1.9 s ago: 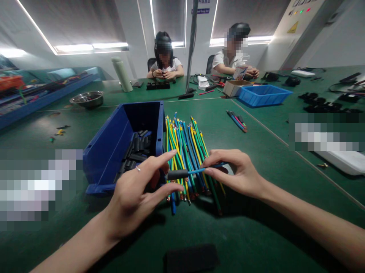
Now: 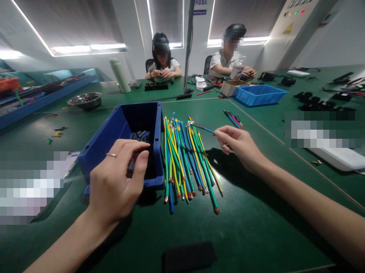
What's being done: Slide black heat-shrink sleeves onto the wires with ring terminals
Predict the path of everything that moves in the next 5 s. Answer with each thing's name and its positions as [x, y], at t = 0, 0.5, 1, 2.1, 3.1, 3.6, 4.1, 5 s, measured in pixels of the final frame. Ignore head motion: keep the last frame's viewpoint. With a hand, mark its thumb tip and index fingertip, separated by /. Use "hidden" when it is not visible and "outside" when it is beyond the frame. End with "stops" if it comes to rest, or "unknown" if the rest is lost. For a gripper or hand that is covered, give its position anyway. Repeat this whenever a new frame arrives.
blue wire with black sleeve: [208, 130] [219, 136] [222, 128] [233, 119] stops
left hand: [146, 155]/[150, 151] [149, 159]/[149, 163] [149, 159]/[150, 161] [148, 161]/[148, 167] [149, 163]/[147, 173] stops
right hand: [215, 132]/[214, 137] [226, 138]/[227, 135] [235, 137]/[227, 135] [230, 131]/[230, 128] [227, 130]/[232, 128] [207, 146]/[205, 134] [200, 157]/[194, 144] [213, 206]/[195, 150]

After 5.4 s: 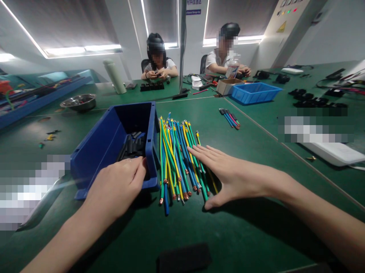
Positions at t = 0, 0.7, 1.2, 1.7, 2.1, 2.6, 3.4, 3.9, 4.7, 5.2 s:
right hand: [209, 209]/[190, 149] [203, 190]/[192, 152] [216, 212]/[190, 154] [204, 203]/[184, 152] [198, 199]/[186, 162] [198, 190]/[189, 159] [190, 177]/[183, 155] [191, 178]/[179, 158] [197, 191]/[182, 158] [198, 199]/[184, 154]

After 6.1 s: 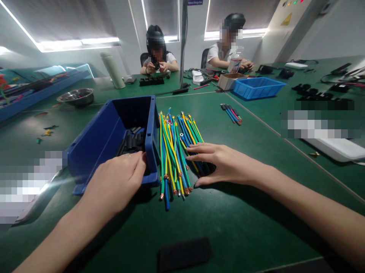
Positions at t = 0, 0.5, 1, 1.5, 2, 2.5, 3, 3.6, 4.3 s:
blue wire with ring terminal: hidden hidden hidden hidden hidden hidden [201, 171] [204, 176] [208, 153]
left hand: [142, 158]/[140, 174] [142, 159]/[139, 174] [142, 159]/[139, 175] [143, 158]/[140, 174] [142, 158]/[140, 174] [140, 159]/[139, 167] [131, 171]/[139, 167] [133, 170]/[139, 167] [140, 170]/[141, 178]
right hand: [197, 188]/[186, 160] [202, 190]/[185, 151] [197, 190]/[184, 156] [188, 199]/[174, 164] [191, 196]/[177, 153] [196, 188]/[184, 153] [207, 202]/[183, 151] [214, 210]/[184, 156] [227, 147]/[195, 160]

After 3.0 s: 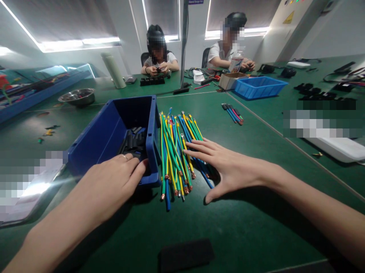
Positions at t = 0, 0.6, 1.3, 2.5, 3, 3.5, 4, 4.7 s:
blue wire with ring terminal: [202, 171] [205, 176] [210, 154] [219, 156] [219, 152] [211, 158] [203, 169] [199, 173]
black heat-shrink sleeve: hidden hidden [120, 173] [141, 178] [152, 173] [164, 168] [170, 172] [175, 177]
left hand: [132, 171]/[140, 167] [134, 171]/[140, 168] [141, 170]/[142, 178] [150, 175]/[147, 180] [154, 174]/[153, 167] [161, 173]/[168, 162] [170, 178]/[175, 169] [172, 181]/[178, 173]
right hand: [208, 202]/[184, 151] [215, 211]/[185, 156] [229, 147]/[196, 160] [208, 144]/[199, 143] [209, 155]/[209, 141] [199, 161]/[195, 159] [194, 173]/[194, 176] [190, 177]/[187, 178]

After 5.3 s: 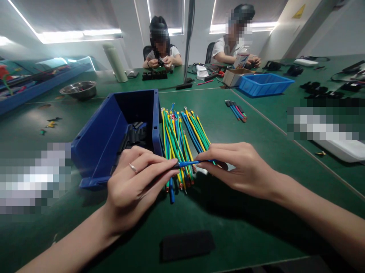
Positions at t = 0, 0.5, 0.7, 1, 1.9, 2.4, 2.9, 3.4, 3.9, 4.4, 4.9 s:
black heat-shrink sleeve: [174, 166] [175, 169] [175, 167] [176, 160] [183, 168] [184, 169] [183, 164] [184, 164] [188, 166] [188, 167] [185, 167]
left hand: [171, 170]/[179, 162] [172, 174]/[180, 163] [174, 175]/[174, 152] [173, 171]/[166, 152] [176, 174]/[176, 166] [177, 178]/[176, 168] [165, 172]/[172, 167] [166, 170]/[174, 167] [166, 172]/[177, 165] [171, 168]/[174, 172] [167, 166]/[168, 175]
right hand: [201, 165]/[196, 165] [199, 169]/[195, 169] [202, 165]/[197, 166] [206, 160]/[201, 162] [203, 167]/[197, 167] [204, 167]/[197, 168] [205, 162]/[195, 161] [199, 166]/[191, 163] [193, 168]/[194, 170] [199, 171]/[196, 163] [205, 168]/[193, 156]

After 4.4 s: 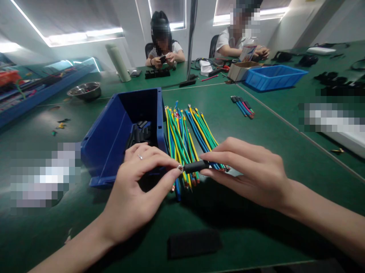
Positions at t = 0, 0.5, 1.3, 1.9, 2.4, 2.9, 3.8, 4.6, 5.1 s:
blue wire with ring terminal: [206, 165] [206, 163] [199, 157] [225, 132] [227, 138] [225, 134] [218, 117] [241, 105] [238, 101]
black heat-shrink sleeve: [194, 167] [192, 167] [183, 161] [216, 126] [221, 128] [219, 128] [220, 120] hidden hidden
left hand: [177, 168]/[180, 173] [173, 166]/[174, 175] [165, 161]/[165, 168] [154, 155]/[154, 158] [154, 155]/[154, 161] stops
right hand: [206, 171]/[202, 163] [212, 168]/[200, 156] [209, 156]/[206, 163] [227, 134]/[230, 141] [230, 151]/[230, 142] [230, 143]/[228, 143] [229, 126]/[223, 126] [248, 116]/[243, 116] [236, 105]/[240, 97]

